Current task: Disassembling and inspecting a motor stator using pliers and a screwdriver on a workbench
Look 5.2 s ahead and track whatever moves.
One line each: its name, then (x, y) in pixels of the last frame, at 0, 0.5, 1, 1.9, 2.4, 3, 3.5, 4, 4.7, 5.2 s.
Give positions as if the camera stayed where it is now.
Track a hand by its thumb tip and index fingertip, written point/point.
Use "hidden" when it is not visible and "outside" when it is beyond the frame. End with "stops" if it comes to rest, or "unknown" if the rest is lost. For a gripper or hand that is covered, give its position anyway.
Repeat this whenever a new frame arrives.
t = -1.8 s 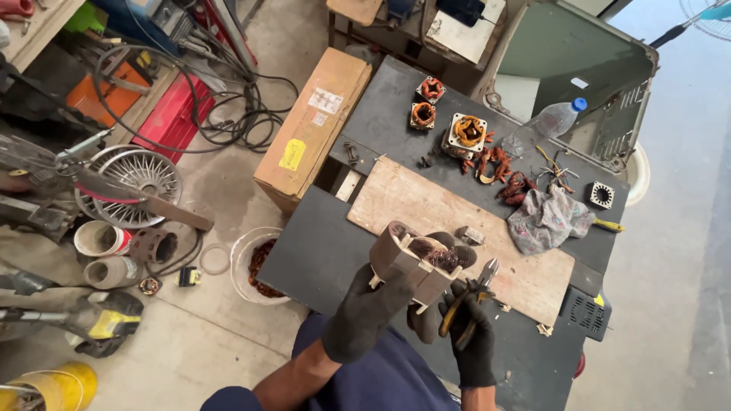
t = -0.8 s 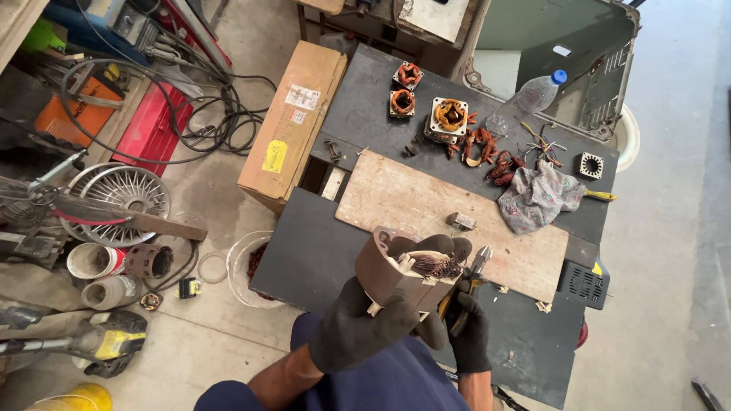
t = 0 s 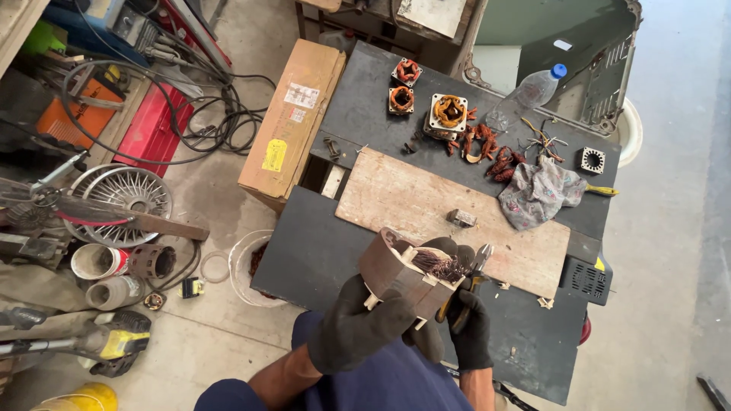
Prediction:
motor stator with cut copper windings: (411, 274) (403, 290) (411, 308) (417, 299) (416, 281) (413, 262) (377, 282) (343, 295) (332, 287) (338, 291)
cutting pliers with yellow-black handles: (469, 281) (478, 274) (475, 274) (476, 277) (469, 282) (448, 284) (441, 294) (420, 299) (418, 300) (354, 317)
left hand: (407, 314)/(393, 288) (377, 274)/(422, 263) (382, 302)/(398, 281) (399, 341)/(402, 296) (390, 296)/(388, 263) (384, 263)/(403, 275) (385, 263)/(387, 276) (363, 279)/(349, 275) (330, 256)/(320, 264) (352, 261)/(346, 268)
right hand: (462, 297)/(464, 280) (466, 299)/(456, 273) (465, 298)/(456, 274) (463, 301)/(453, 278) (455, 302)/(451, 285) (436, 301)/(439, 288) (425, 311)/(435, 308) (412, 316)/(421, 304) (409, 311)/(418, 310) (350, 355)/(353, 330)

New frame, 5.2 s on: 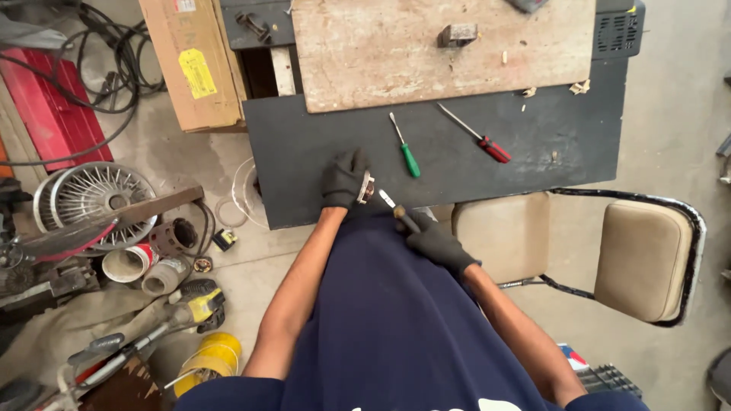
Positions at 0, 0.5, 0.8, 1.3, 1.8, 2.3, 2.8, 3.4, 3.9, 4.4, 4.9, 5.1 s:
cutting pliers with yellow-black handles: (396, 209) (388, 204) (378, 195) (390, 201) (390, 206) (401, 209) (453, 138) stops
green-handled screwdriver: (407, 150) (407, 150) (407, 150) (407, 150) (407, 150) (407, 150) (407, 150) (400, 139) (418, 164) (380, 189) (377, 184) (377, 182)
left hand: (362, 150)/(359, 160) (358, 147)/(354, 164) (357, 145)/(353, 163) (357, 148)/(351, 164) (365, 161)/(354, 163) (367, 147)/(357, 165) (357, 147)/(352, 165) (335, 154)/(340, 169) (337, 154)/(342, 169) (338, 154)/(342, 169) (340, 151)/(344, 167) (341, 148)/(343, 163)
right hand: (410, 244)/(399, 218) (398, 226)/(400, 219) (381, 210)/(393, 213) (394, 219)/(400, 211) (387, 228)/(394, 211) (413, 231)/(412, 219) (450, 151)/(463, 147) (408, 159)/(421, 145) (415, 176)/(416, 163) (391, 198)/(385, 189) (387, 186)/(381, 182) (382, 186)/(376, 183)

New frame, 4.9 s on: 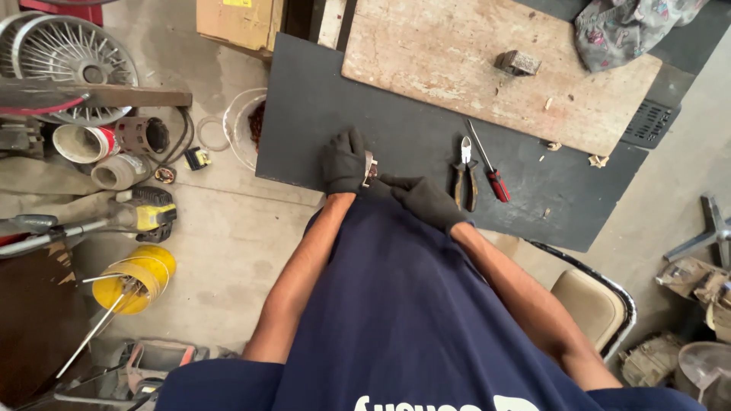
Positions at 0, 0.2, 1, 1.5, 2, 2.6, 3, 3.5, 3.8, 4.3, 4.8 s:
left hand: (356, 130)/(353, 147) (358, 129)/(353, 144) (366, 141)/(355, 141) (370, 140)/(359, 141) (365, 135)/(358, 139) stops
right hand: (390, 187)/(384, 180) (384, 184)/(379, 177) (373, 192)/(376, 178) (383, 170)/(383, 172) (381, 181)/(376, 178) (381, 181)/(382, 177) (378, 190)/(377, 181) (379, 194)/(383, 183) (381, 193)/(384, 181) (382, 188)/(380, 180) (373, 183)/(375, 177)

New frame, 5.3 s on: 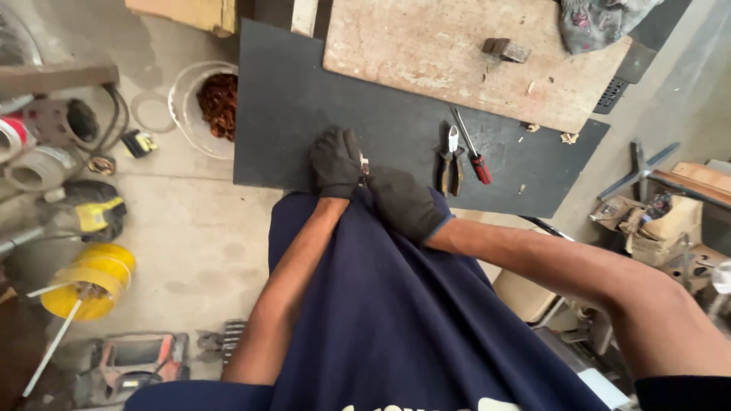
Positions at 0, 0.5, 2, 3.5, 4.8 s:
right hand: (371, 195)/(366, 183) (363, 202)/(361, 183) (376, 190)/(371, 180) (380, 194)/(390, 201) (383, 186)/(383, 176)

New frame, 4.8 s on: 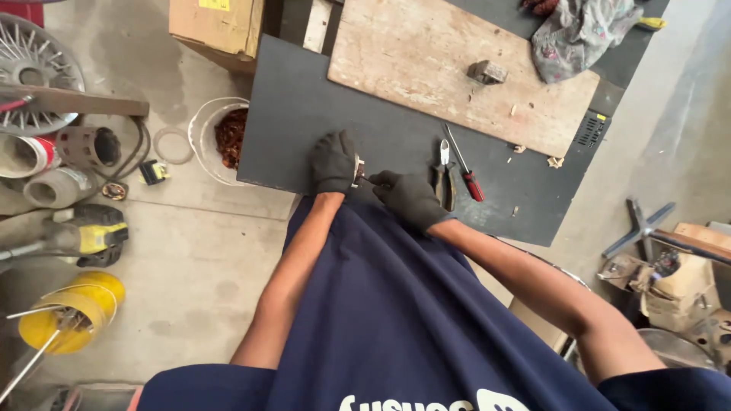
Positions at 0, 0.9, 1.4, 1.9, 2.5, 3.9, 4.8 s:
green-handled screwdriver: (368, 178) (364, 176) (366, 179) (382, 178) (372, 179) (363, 181) (369, 177)
right hand: (372, 183)/(373, 178) (371, 196)/(369, 185) (367, 189)/(365, 186) (392, 192)/(388, 181) (381, 194)/(373, 184) (393, 210)/(398, 199) (376, 183)/(378, 182)

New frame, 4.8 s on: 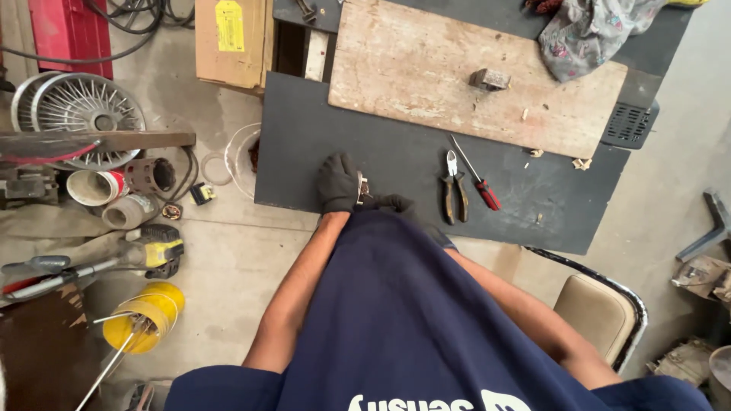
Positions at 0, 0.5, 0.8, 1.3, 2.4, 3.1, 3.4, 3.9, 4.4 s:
right hand: (376, 202)/(383, 200) (376, 207)/(376, 202) (380, 207)/(380, 202) (380, 208)/(372, 195) (372, 201)/(374, 198) (379, 201)/(377, 198) (370, 197)/(374, 197) (383, 197)/(383, 199) (436, 191)/(437, 179)

